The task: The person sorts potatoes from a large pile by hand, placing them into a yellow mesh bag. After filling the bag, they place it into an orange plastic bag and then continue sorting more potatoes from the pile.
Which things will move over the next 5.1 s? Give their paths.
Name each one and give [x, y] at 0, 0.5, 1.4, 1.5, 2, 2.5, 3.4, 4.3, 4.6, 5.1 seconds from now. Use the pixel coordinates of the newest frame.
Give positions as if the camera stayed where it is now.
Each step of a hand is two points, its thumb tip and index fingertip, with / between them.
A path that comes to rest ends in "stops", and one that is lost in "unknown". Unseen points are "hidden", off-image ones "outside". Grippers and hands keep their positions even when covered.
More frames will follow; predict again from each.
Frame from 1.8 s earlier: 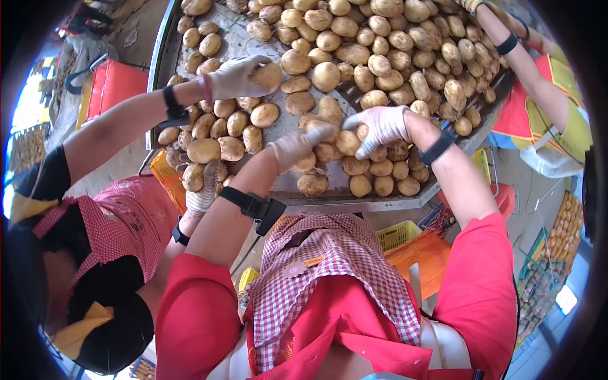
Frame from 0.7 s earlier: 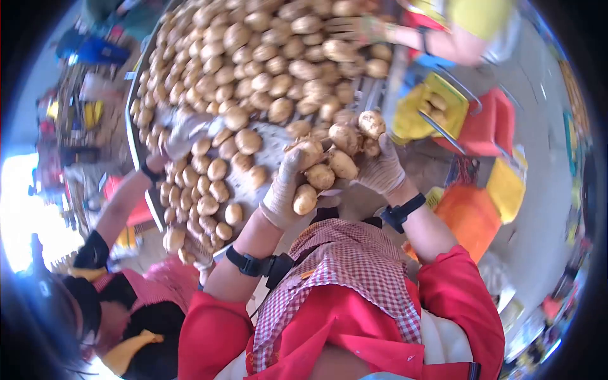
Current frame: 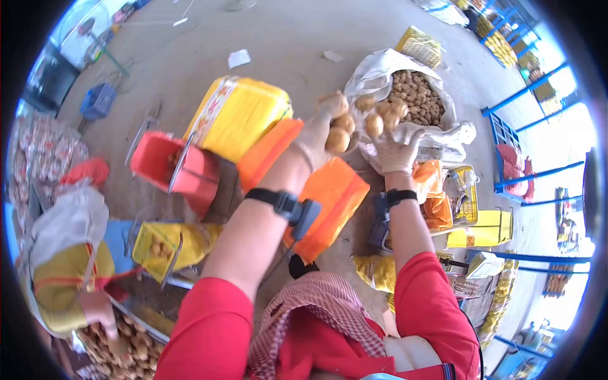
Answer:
handful of potatoes: [338, 125] [284, 166] [151, 174] [140, 170] hidden hidden hidden hidden hidden hidden
handful of potatoes: hidden hidden hidden hidden hidden hidden hidden outside [183, 374] outside
handful of potatoes: hidden hidden hidden hidden hidden hidden hidden outside [158, 351] [157, 364]
left hand: [340, 101]/[345, 110] [270, 150]/[283, 147] [140, 169]/[153, 168] [141, 170]/[155, 171] [193, 361]/[181, 360] outside outside outside [183, 373]/[176, 370] outside/[174, 377]
right hand: [417, 129]/[392, 112] [312, 175]/[311, 149] [374, 106]/[383, 86] [365, 129]/[370, 110] [184, 283]/[172, 277] [204, 371]/[204, 373] outside outside [166, 359]/[157, 350] [147, 363]/[154, 364]

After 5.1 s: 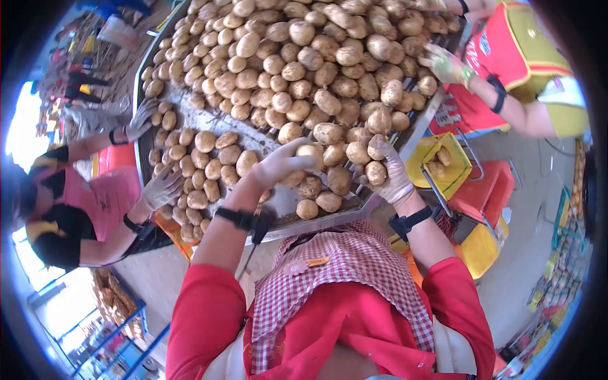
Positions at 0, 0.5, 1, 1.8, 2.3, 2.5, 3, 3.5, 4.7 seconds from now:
yellow mesh bag: [440, 164] [440, 164] [440, 164] [425, 164] [431, 158] [429, 160] [426, 162] [448, 209] [370, 275]
handful of potatoes: [306, 161] [368, 187] [456, 208] hidden hidden hidden hidden hidden hidden
handful of potatoes: [374, 161] [408, 189] [461, 225] hidden hidden hidden hidden hidden hidden
left hand: [315, 155]/[318, 149] [374, 164]/[381, 177] [469, 194]/[461, 207] [424, 154]/[414, 144] [424, 151]/[419, 143] [429, 148]/[426, 143] [430, 153]/[428, 151] [463, 196]/[462, 194] [392, 278]/[390, 278]
right hand: [380, 143]/[364, 143] [424, 177]/[406, 169] [474, 223]/[468, 219] [433, 214]/[436, 211] [478, 164]/[472, 164] [474, 166]/[475, 162] [437, 189]/[435, 188] [442, 242]/[439, 243] [343, 295]/[341, 292]

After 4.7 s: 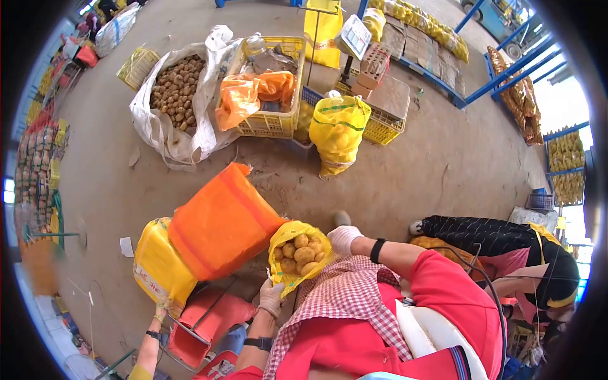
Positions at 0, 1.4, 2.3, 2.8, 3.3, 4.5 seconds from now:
yellow mesh bag: [299, 255] [377, 156] [342, 184] [342, 184] [342, 184] hidden
stack of orange bags: [223, 223] [223, 223] [223, 223] [228, 223] [216, 217] [221, 199]
left hand: [283, 282]/[282, 275] [373, 159]/[371, 160] [295, 287]/[299, 290] [239, 270]/[247, 273] [219, 228]/[226, 229] [307, 311]/[306, 313]
right hand: [335, 247]/[336, 246] [401, 133]/[398, 132] [290, 192]/[293, 181] [245, 196]/[253, 183] [223, 181]/[225, 174] [261, 192]/[262, 192]

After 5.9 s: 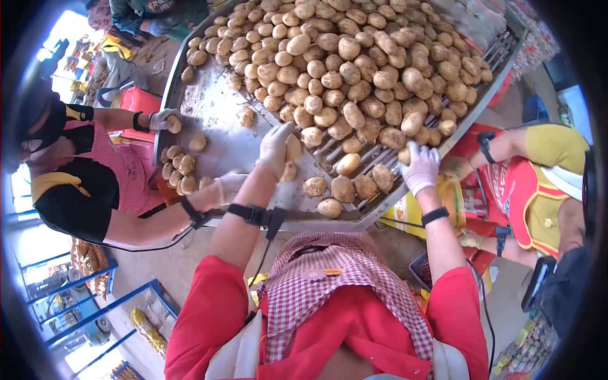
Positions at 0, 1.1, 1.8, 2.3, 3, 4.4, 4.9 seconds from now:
handful of large potatoes: [291, 157] [293, 70] [264, 144] [269, 155] [243, 182] [205, 237] [202, 234]
left hand: [291, 126]/[298, 129] [304, 57]/[305, 56] [245, 134]/[273, 120] [255, 153]/[288, 139] [214, 172]/[235, 159] [184, 228]/[213, 216] [180, 231]/[208, 218]
right hand: [401, 164]/[410, 145] [368, 67]/[379, 50] [344, 71]/[345, 46] [285, 166]/[296, 138] [286, 101]/[281, 88] [230, 172]/[225, 162] [217, 197]/[208, 196]

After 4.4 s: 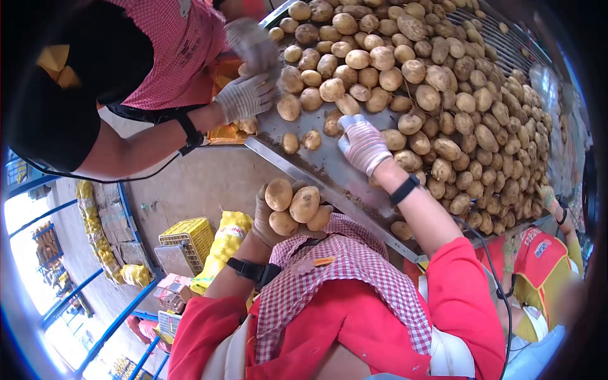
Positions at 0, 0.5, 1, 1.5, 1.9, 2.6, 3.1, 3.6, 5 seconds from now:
handful of large potatoes: [295, 206] [293, 201] [322, 197] [337, 214] [340, 229] [350, 244] [440, 307] [449, 332] [474, 295]
handful of small potatoes: hidden hidden hidden hidden [399, 194] [385, 191] [426, 308] [369, 379] hidden
left hand: [272, 180]/[314, 184] [263, 180]/[305, 181] [299, 172]/[334, 178] [314, 182]/[348, 193] [322, 197]/[355, 206] [366, 265]/[367, 230] [438, 308]/[437, 310] [440, 335]/[449, 332] [481, 302]/[483, 295]
right hand: [344, 139]/[345, 123] [308, 151]/[294, 141] [368, 176]/[362, 167] [441, 180]/[440, 168] [408, 205]/[406, 192] [386, 207]/[389, 187] [439, 305]/[437, 297] outside [479, 304]/[475, 290]

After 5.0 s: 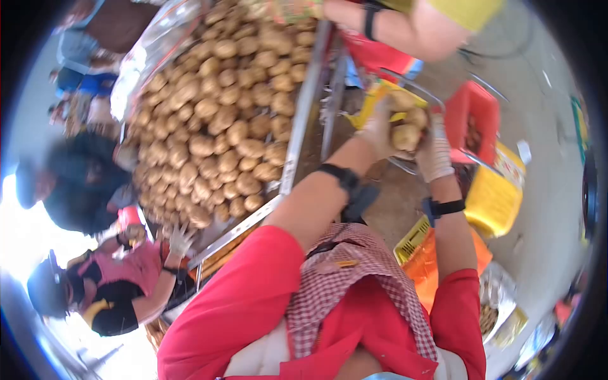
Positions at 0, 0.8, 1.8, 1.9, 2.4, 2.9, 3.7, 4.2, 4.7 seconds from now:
pair of large potatoes: hidden [189, 168] [154, 181] [147, 164] [153, 170] [190, 178] [302, 147] hidden hidden
pair of large potatoes: hidden [191, 150] [175, 95] [175, 96] [173, 124] [246, 173] hidden hidden hidden
left hand: [406, 122]/[410, 108] [203, 175]/[182, 166] [135, 175]/[149, 161] [143, 162]/[147, 154] [146, 164]/[156, 150] [167, 171]/[195, 154] [292, 140]/[318, 114] [284, 93]/[269, 73] [179, 139]/[195, 130]
right hand: [437, 115]/[420, 111] [199, 155]/[193, 136] [173, 106]/[168, 83] [180, 106]/[171, 85] [160, 113]/[166, 112] [250, 145]/[234, 156] [367, 115]/[371, 96] [407, 105]/[405, 103] [219, 166]/[222, 140]

